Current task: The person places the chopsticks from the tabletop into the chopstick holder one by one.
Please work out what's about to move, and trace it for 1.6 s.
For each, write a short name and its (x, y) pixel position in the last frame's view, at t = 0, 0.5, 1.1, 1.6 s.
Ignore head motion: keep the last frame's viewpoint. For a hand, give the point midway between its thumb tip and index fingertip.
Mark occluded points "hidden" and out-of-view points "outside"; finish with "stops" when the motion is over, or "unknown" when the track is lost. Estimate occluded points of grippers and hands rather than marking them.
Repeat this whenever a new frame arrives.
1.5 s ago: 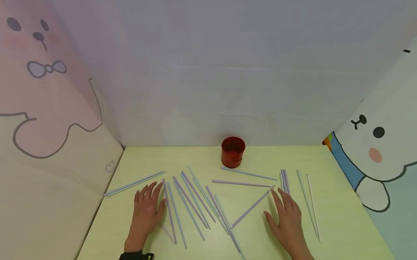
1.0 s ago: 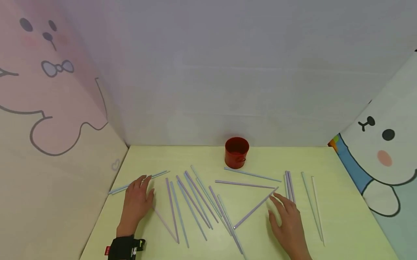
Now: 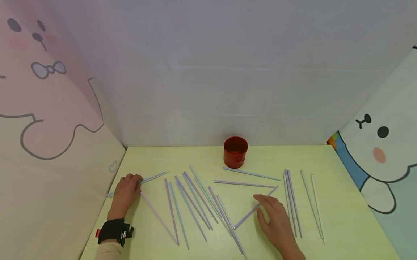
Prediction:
right hand: (256, 203) (252, 193) (245, 190) (248, 177)

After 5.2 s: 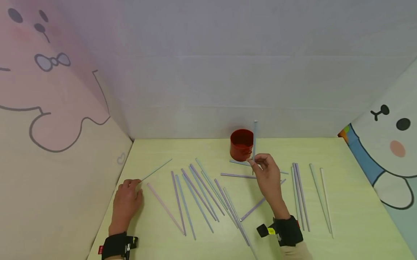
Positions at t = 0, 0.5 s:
light blue chopstick: (254, 148) (264, 138)
right hand: (252, 161) (254, 153)

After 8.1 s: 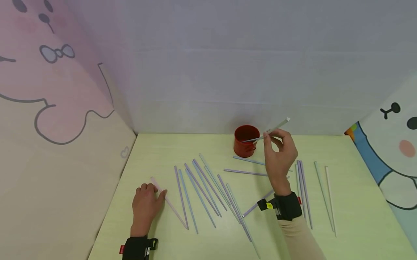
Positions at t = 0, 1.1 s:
pale green chopstick: (271, 131) (260, 142)
pink chopstick: (169, 203) (161, 196)

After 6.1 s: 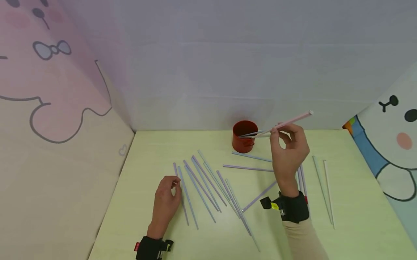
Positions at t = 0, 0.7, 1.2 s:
pink chopstick: (283, 125) (270, 126) (260, 133)
right hand: (276, 129) (268, 127) (263, 126)

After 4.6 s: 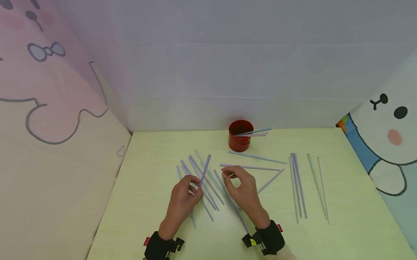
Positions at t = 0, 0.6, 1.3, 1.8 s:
purple chopstick: (201, 184) (213, 188) (225, 183) (246, 159)
left hand: (200, 186) (211, 191) (212, 194) (194, 192)
right hand: (222, 173) (217, 178) (227, 171) (251, 151)

